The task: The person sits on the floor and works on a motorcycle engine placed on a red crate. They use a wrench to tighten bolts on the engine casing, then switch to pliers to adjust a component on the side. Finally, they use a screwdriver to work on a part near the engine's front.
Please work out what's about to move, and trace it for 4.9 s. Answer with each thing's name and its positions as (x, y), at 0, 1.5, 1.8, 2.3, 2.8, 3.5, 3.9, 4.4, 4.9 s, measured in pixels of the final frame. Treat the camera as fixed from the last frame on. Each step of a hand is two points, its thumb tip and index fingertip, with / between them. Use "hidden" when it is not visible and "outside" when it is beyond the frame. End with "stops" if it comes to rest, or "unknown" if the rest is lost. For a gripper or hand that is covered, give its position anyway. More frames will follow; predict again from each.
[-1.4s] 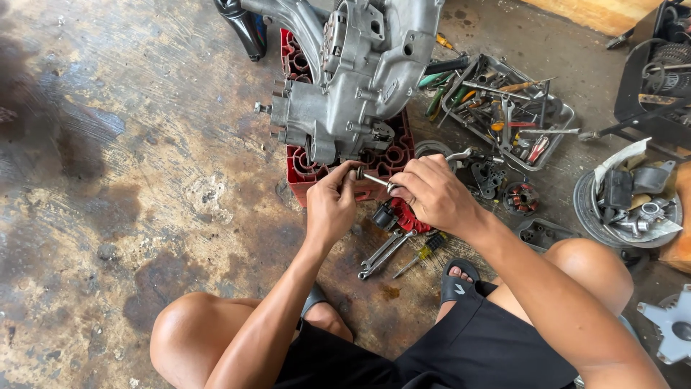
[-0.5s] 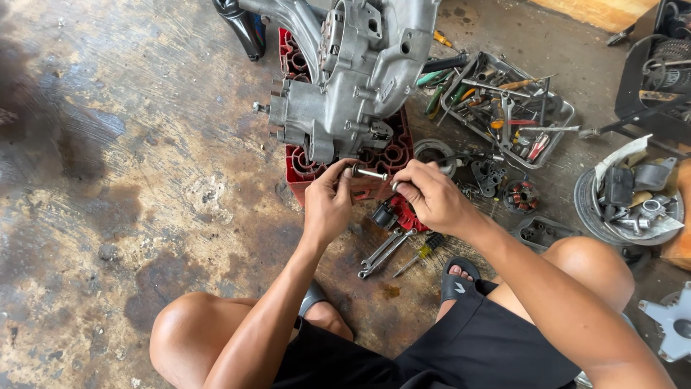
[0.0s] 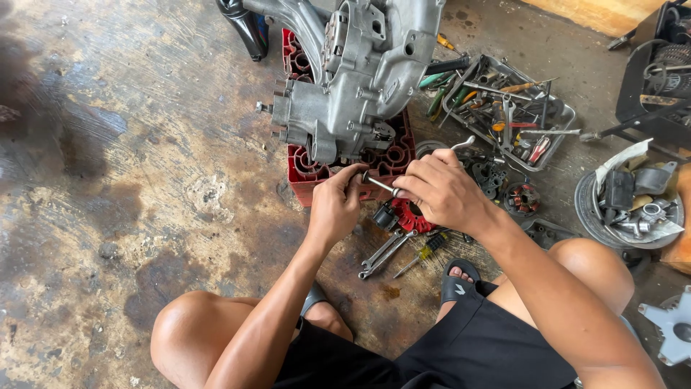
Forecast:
silver offset ring wrench: (443, 157) (441, 159) (437, 158) (388, 215) (387, 215) (385, 213) (407, 190) (438, 156) hidden
left hand: (356, 178)/(366, 168) (356, 176)/(366, 164) (356, 178)/(366, 169) (353, 169)/(364, 154) (354, 171)/(367, 158) (355, 172)/(365, 157) (352, 173)/(363, 159) (358, 177)/(369, 166) (360, 173)/(370, 158)
right hand: (394, 192)/(398, 182) (392, 189)/(396, 183) (391, 197)/(396, 189) (394, 186)/(382, 190) (402, 182)/(395, 177) (400, 187)/(385, 187) (404, 184)/(395, 178) (397, 194)/(397, 186) (405, 192)/(396, 193)

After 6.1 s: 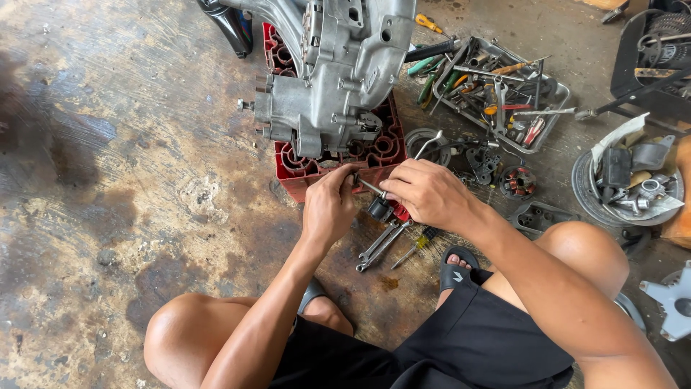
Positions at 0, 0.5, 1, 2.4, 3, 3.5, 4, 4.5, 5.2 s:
long bolt with washers: (370, 186) (365, 170) (368, 169) (410, 151) (410, 173) (392, 188) (387, 200) hidden hidden
silver offset ring wrench: (418, 155) (387, 205) (403, 170) hidden hidden (414, 189) (391, 227) (376, 231) (377, 235)
left hand: (350, 176)/(357, 165) (340, 166)/(348, 149) (343, 166)/(352, 148) (416, 147)/(417, 133) (414, 171)/(416, 163) (394, 189)/(390, 185) (387, 201)/(385, 198) (376, 213)/(374, 210) (362, 207)/(360, 205)
right hand: (384, 192)/(386, 189) (392, 175)/(376, 181) (381, 185)/(381, 175) (482, 177)/(493, 177) (464, 202)/(466, 208) (414, 185)/(417, 179) (392, 208)/(395, 204) (382, 214)/(384, 211) (384, 220)/(392, 214)

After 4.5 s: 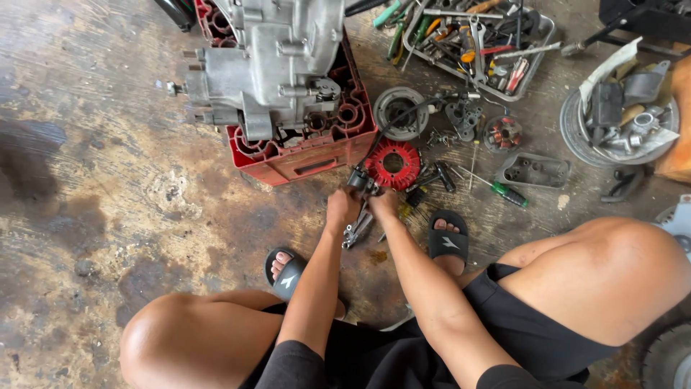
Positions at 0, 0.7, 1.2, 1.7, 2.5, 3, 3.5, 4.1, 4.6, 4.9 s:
grey motorcycle engine: (275, 54) (275, 54) (275, 54) (275, 54) (261, 11) (263, 14) (258, 5) (233, 7) (201, 15) (217, 29)
red plastic crate: (304, 130) (304, 130) (304, 130) (304, 130) (284, 117) (285, 117) (284, 113) (258, 102) (233, 105) (250, 117)
left hand: (359, 195)/(358, 192) (344, 191)/(343, 189) (319, 133)/(323, 146) (171, 47)/(181, 55) (236, 59)/(232, 43) (243, 56)/(239, 43) (249, 62)/(246, 47) (227, 85)/(215, 78) (229, 118)/(212, 120) (242, 130)/(223, 133)
right hand: (367, 195)/(369, 191) (369, 201)/(377, 193) (401, 103)/(402, 102) (363, 110)/(373, 102) (308, 129)/(327, 153) (286, 134)/(324, 141) (289, 127)/(331, 129) (304, 125)/(337, 113) (328, 75)/(341, 93) (336, 110)/(341, 96)

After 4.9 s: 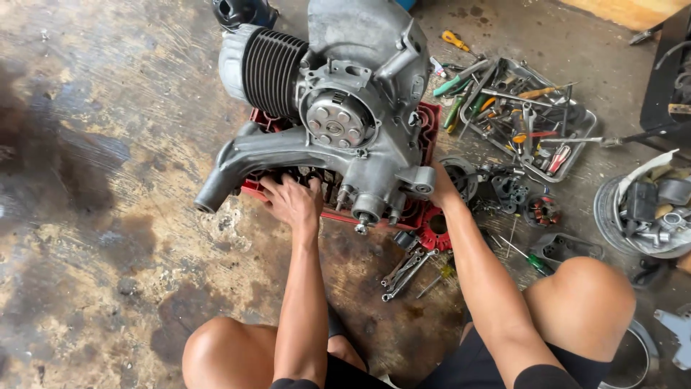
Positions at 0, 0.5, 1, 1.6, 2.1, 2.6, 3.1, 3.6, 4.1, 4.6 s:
grey motorcycle engine: (340, 113) (324, 132) (316, 135) (322, 128) stops
red plastic crate: (337, 182) (331, 195) (325, 201) (338, 196) stops
left hand: (315, 184)/(294, 184) (328, 207)/(314, 218) (331, 215)/(316, 228) (365, 235)/(366, 241) (346, 220)/(361, 218) (364, 209)/(361, 229) (393, 219)/(412, 208) (414, 203)/(429, 194) (491, 200)/(502, 186) (465, 184)/(459, 169)
right hand: (404, 174)/(407, 159) (404, 137)/(397, 136) (401, 137)/(391, 130) (491, 176)/(478, 172) (401, 235)/(400, 225) (474, 209)/(441, 221) (546, 198)/(519, 198) (433, 201)/(416, 214) (488, 218)/(490, 216) (506, 210)/(500, 209)

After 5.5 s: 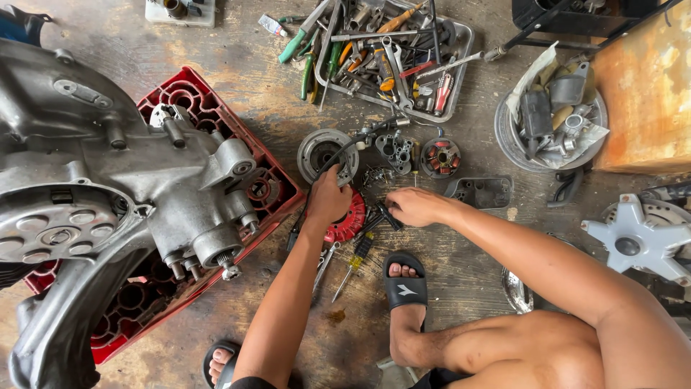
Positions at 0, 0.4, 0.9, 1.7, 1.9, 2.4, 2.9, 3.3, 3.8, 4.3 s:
green and yellow pliers: (309, 72) (309, 72) (315, 76) (327, 85) (364, 85) (394, 128) (302, 312) (292, 311) (275, 310) (291, 290)
left hand: (345, 185)/(335, 166) (341, 186)/(330, 167) (313, 151)/(304, 143) (312, 139)/(305, 128) (331, 135)/(327, 127) (366, 228)/(367, 216) (208, 257)/(224, 273) (231, 250)/(254, 232) (212, 242)/(256, 229) (248, 229)/(265, 231)
right hand: (392, 210)/(392, 213) (388, 211)/(390, 212) (310, 97)/(309, 84) (312, 94)/(331, 87) (344, 103)/(355, 87) (380, 143)/(376, 134) (315, 363)/(306, 340) (294, 380)/(282, 338) (290, 380)/(278, 338) (308, 346)/(295, 317)

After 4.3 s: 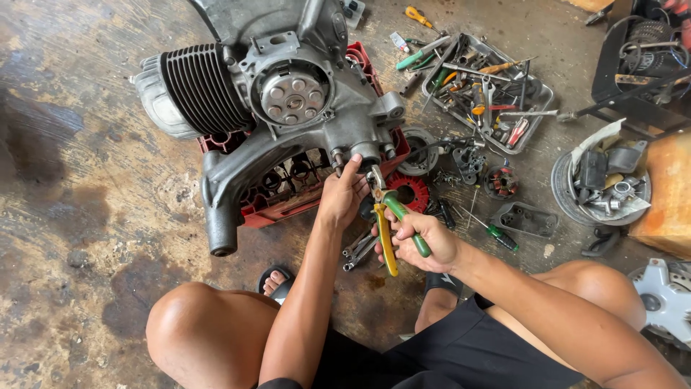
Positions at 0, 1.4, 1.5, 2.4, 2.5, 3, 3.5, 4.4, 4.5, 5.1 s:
green and yellow pliers: (385, 204) (389, 213) (391, 211) (396, 208) (397, 208) (389, 204) (388, 204) (399, 214) (391, 215) (390, 209)
right hand: (403, 234)/(393, 216) (428, 246)/(384, 222) (428, 242)/(385, 217) (428, 235)/(391, 218) (434, 237)/(391, 217) (432, 232)/(386, 212) (402, 231)/(373, 218) (431, 245)/(383, 223) (426, 246)/(376, 223) (431, 238)/(385, 210)

